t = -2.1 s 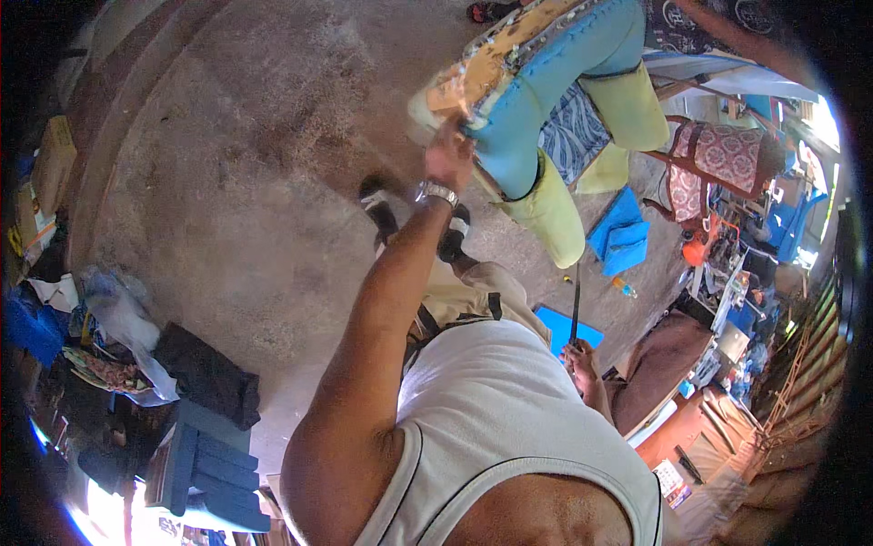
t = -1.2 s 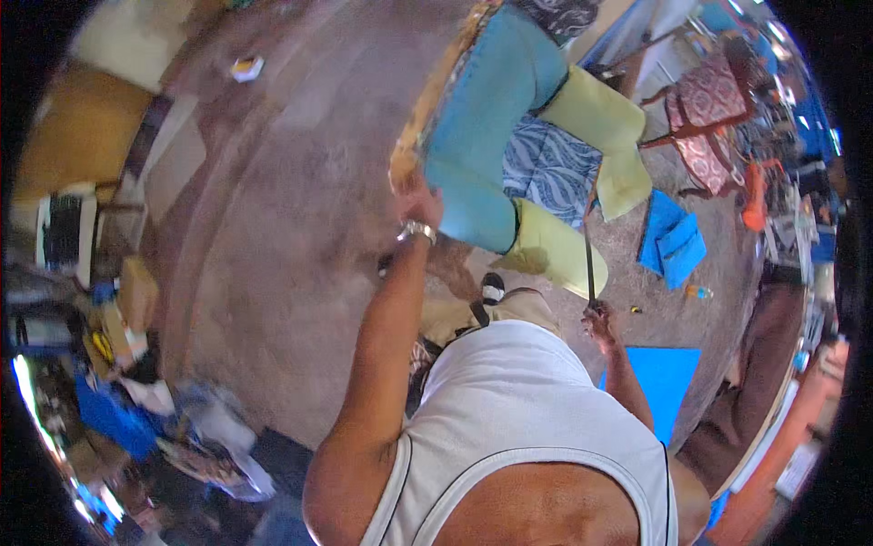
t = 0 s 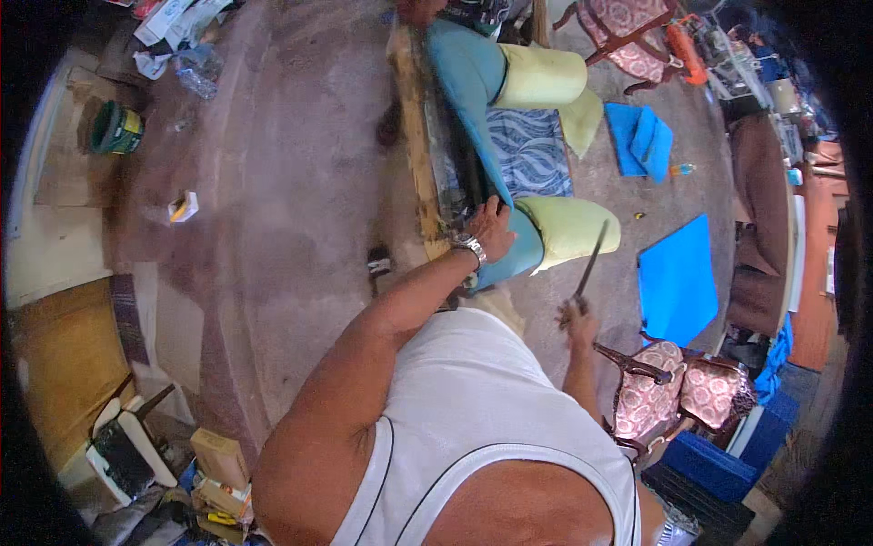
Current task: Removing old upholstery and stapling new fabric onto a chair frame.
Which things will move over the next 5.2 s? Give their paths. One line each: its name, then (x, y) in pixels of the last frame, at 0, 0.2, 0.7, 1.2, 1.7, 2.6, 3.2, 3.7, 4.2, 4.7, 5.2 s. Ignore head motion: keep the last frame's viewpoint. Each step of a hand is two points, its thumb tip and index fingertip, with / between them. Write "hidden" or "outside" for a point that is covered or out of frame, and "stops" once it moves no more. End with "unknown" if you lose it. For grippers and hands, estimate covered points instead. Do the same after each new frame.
long knife: (591, 265) (580, 314) (591, 277) (590, 293) (582, 308) (595, 283) (584, 301) (564, 276) (570, 255) (508, 229) (454, 158)
teal foam strip: (471, 136) (514, 294) stops
left hand: (510, 235)/(501, 210) (504, 245)/(484, 233) (429, 190)/(436, 196) (393, 126)/(395, 123) (461, 133)/(465, 122) (485, 131)/(481, 123) (490, 170)/(497, 155) (501, 168)/(502, 161) (445, 166)/(424, 175) (438, 162)/(416, 166) (428, 156)/(419, 155)
right hand: (567, 302)/(569, 297) (558, 343)/(560, 340) (582, 322)/(587, 315) (588, 340)/(595, 331) (575, 354)/(582, 343) (588, 342)/(590, 331) (564, 362)/(570, 348) (544, 341)/(547, 329) (554, 326)/(561, 309) (524, 300)/(528, 278) (494, 217)/(493, 181)

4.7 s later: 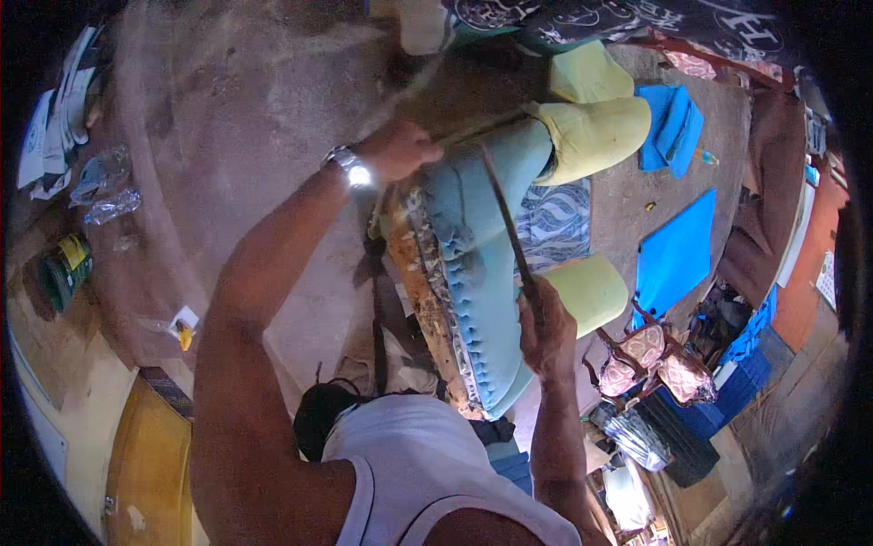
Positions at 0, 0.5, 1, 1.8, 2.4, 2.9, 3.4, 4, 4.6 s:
long knife: (510, 229) (458, 158) (458, 139) (447, 146) (463, 150) (525, 191) (460, 167) (450, 199) (463, 213)
teal foam strip: (461, 298) (461, 298) (461, 298) (461, 298) (455, 287) (466, 322) (490, 318) (489, 319) (476, 330)
left hand: (441, 162)/(419, 166) (431, 155)/(423, 155) (421, 137)/(409, 149) (425, 130)/(416, 142) (412, 122)/(405, 124) (453, 179)/(453, 164) (438, 146)/(417, 141) (416, 150)/(395, 154) (445, 182)/(418, 172)
right hand: (525, 300)/(530, 278) (497, 217)/(496, 181) (496, 194)/(493, 162) (495, 197)/(485, 168) (499, 171)/(490, 150) (510, 260)/(516, 247) (470, 225)/(480, 185) (470, 281)/(474, 245) (472, 284)/(482, 253)

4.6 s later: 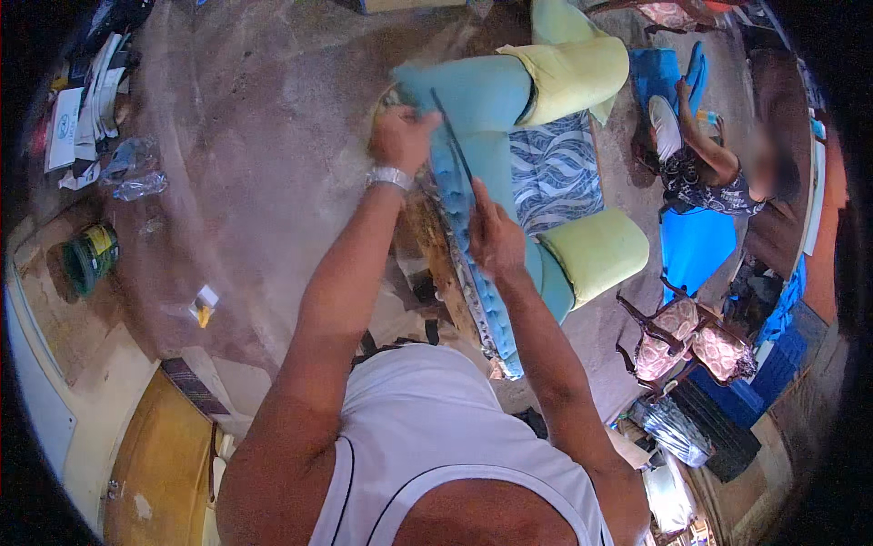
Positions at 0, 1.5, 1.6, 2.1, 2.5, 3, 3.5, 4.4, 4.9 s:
long knife: (456, 145) (510, 156) (536, 166) (549, 184) (496, 181) (461, 160) (452, 152) (438, 130) (442, 133)
teal foam strip: (454, 212) (474, 250) (488, 263) (467, 267) (466, 242) (461, 216) (462, 202) (447, 176) (450, 177)
left hand: (435, 118)/(415, 117) (485, 147)/(466, 141) (513, 157)/(489, 140) (494, 170)/(453, 126) (431, 122)/(411, 121) (440, 133)/(415, 130) (434, 132)/(417, 144) (410, 122)/(392, 128) (412, 133)/(398, 132)
right hand: (476, 220)/(479, 182) (496, 217)/(510, 186) (513, 221)/(530, 194) (533, 239)/(551, 219) (502, 244)/(517, 216) (483, 233)/(489, 198) (482, 247)/(485, 208) (465, 220)/(462, 170) (466, 232)/(464, 178)

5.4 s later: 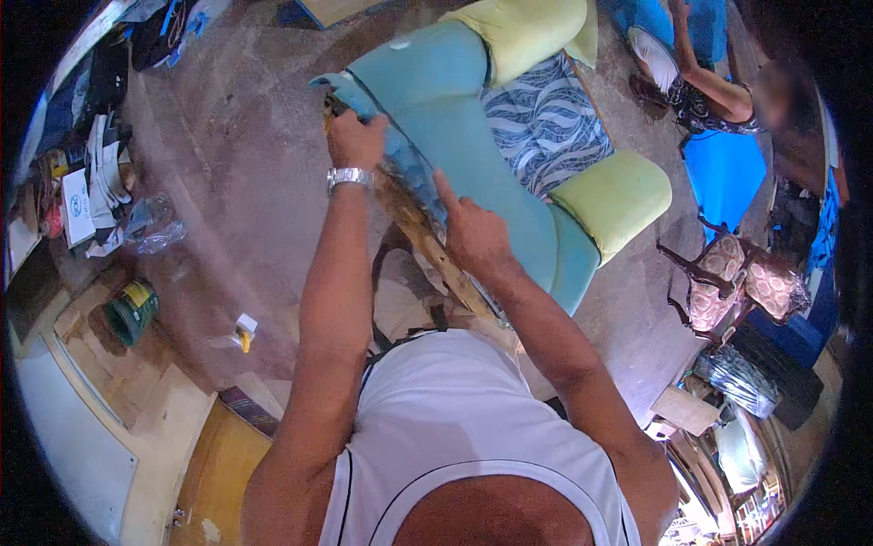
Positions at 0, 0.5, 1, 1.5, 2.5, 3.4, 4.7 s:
long knife: (398, 131) (416, 154) (471, 183) (410, 136) (462, 219) (511, 279) (540, 323)
teal foam strip: (409, 167) (413, 174) (434, 196) (419, 172) (434, 185) (458, 218) (477, 299)
left hand: (386, 115)/(367, 118) (372, 125)/(358, 129) (410, 138)/(388, 141) (406, 146)/(395, 153) (438, 191)/(427, 189) (478, 231)/(460, 225) (468, 301)/(460, 295)
right hand: (455, 224)/(441, 173) (482, 262)/(465, 211) (495, 258)/(493, 214) (469, 228)/(452, 183) (502, 278)/(492, 248) (535, 319)/(526, 296) (562, 363)/(559, 348)

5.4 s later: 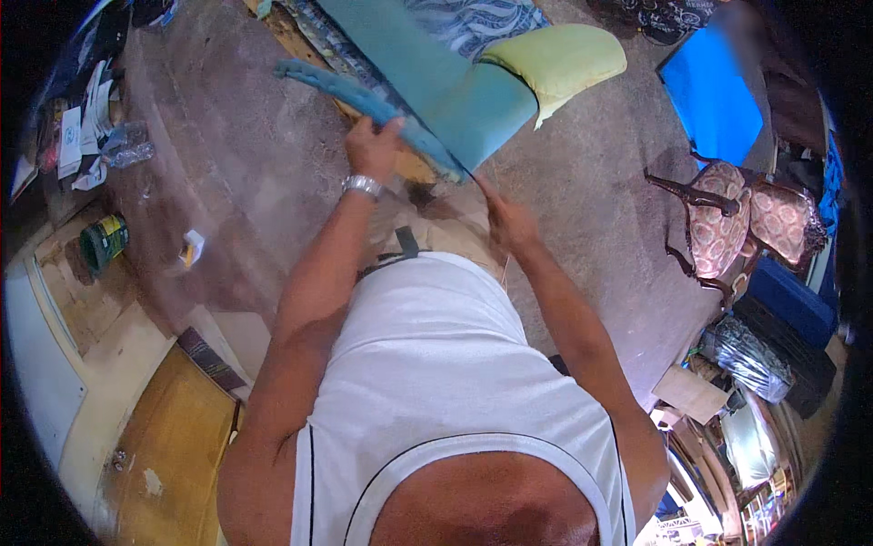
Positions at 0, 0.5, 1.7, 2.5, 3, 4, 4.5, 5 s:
long knife: (446, 150) (453, 157) (449, 155) (448, 155) (445, 163) (523, 195) outside (417, 133)
teal foam strip: (375, 109) (389, 147) (387, 119) (394, 138) (389, 151) (249, 128) (203, 75) outside
left hand: (401, 121)/(391, 123) (394, 149)/(387, 144) (417, 126)/(408, 143) (417, 141)/(405, 147) (414, 151)/(403, 152) (231, 152)/(232, 154) (207, 68)/(210, 74) outside
right hand: (489, 206)/(480, 176) (482, 205)/(483, 192) (476, 198)/(474, 178) (473, 199)/(472, 184) (476, 216)/(474, 199) (505, 229)/(512, 220) (388, 42)/(395, 36) (376, 175)/(382, 168)

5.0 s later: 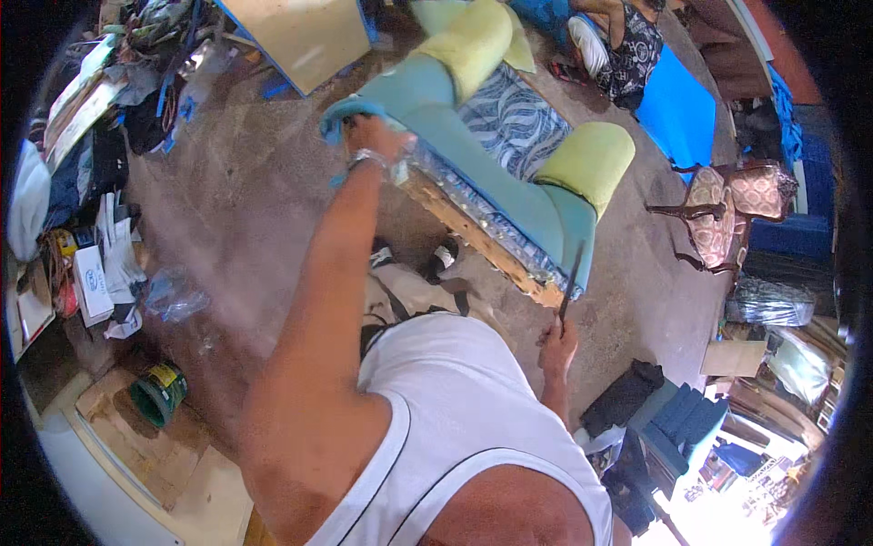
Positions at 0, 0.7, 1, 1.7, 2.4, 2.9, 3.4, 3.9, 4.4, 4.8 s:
long knife: (570, 284) (533, 208) (481, 175) (476, 178) (462, 185) (454, 175) (470, 212) (469, 230) (425, 132) (455, 117)
teal foam strip: (348, 112) (321, 82) (251, 106) (358, 94) (359, 89) (357, 87) (373, 74) (375, 73) (265, 97) (367, 126)
left hand: (410, 135)/(380, 119) (325, 93)/(317, 94) (250, 97)/(250, 104) (373, 114)/(359, 102) (358, 136)/(353, 128) (372, 118)/(378, 115) (376, 115)/(379, 116) (367, 104)/(368, 105) (268, 93)/(284, 102) (399, 134)/(426, 148)
right hand: (553, 320)/(549, 312) (514, 251)/(515, 239) (455, 194)/(461, 195) (438, 204)/(444, 212) (426, 214)/(432, 219) (422, 210)/(429, 215) (429, 234)/(436, 238) (426, 251)/(430, 255) (388, 163)/(401, 169) (406, 166)/(415, 171)

